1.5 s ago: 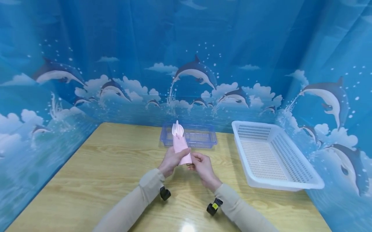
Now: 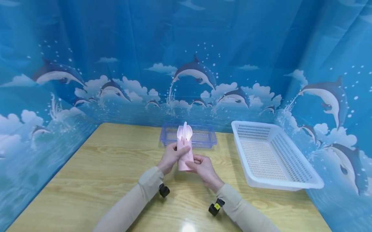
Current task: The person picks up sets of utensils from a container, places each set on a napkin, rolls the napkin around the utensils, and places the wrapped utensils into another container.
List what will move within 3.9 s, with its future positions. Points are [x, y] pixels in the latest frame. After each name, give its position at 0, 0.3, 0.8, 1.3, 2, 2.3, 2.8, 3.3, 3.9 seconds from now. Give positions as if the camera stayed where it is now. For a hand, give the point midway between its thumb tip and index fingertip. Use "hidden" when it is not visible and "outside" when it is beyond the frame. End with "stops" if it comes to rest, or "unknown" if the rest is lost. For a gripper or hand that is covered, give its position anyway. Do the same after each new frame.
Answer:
pink napkin-wrapped utensil set: [185, 148] [186, 148] [191, 147] [198, 143] [221, 131] [236, 129] [252, 134] [249, 147] [249, 154]
right hand: [186, 160] [188, 161] [193, 159] [200, 155] [223, 143] [238, 140] [253, 142] [254, 155] [252, 162]

